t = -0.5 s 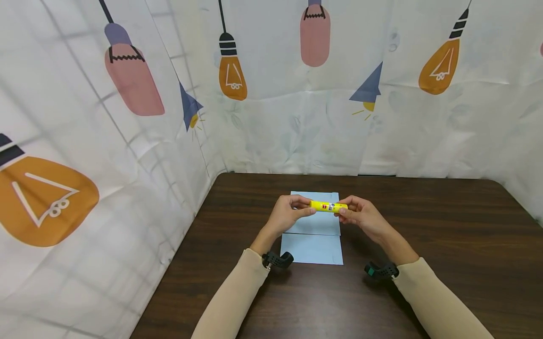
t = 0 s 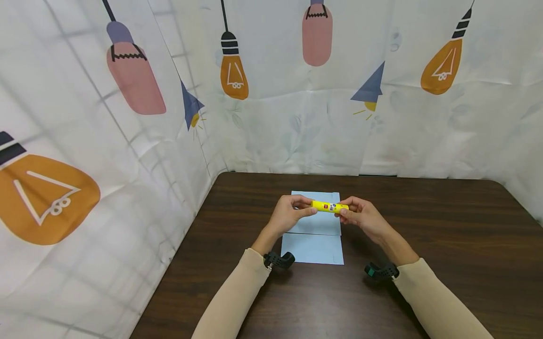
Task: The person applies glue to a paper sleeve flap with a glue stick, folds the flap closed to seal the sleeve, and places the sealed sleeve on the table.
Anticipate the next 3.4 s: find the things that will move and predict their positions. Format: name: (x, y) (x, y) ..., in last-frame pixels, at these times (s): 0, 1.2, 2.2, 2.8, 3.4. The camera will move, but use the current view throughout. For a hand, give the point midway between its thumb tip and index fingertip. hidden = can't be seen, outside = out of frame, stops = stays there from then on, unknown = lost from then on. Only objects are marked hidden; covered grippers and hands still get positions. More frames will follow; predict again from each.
yellow glue stick: (329, 207) (329, 212) (367, 196) (378, 201) (378, 201)
left hand: (309, 209) (312, 206) (284, 197) (273, 203) (272, 212)
right hand: (332, 211) (324, 225) (354, 203) (368, 208) (369, 208)

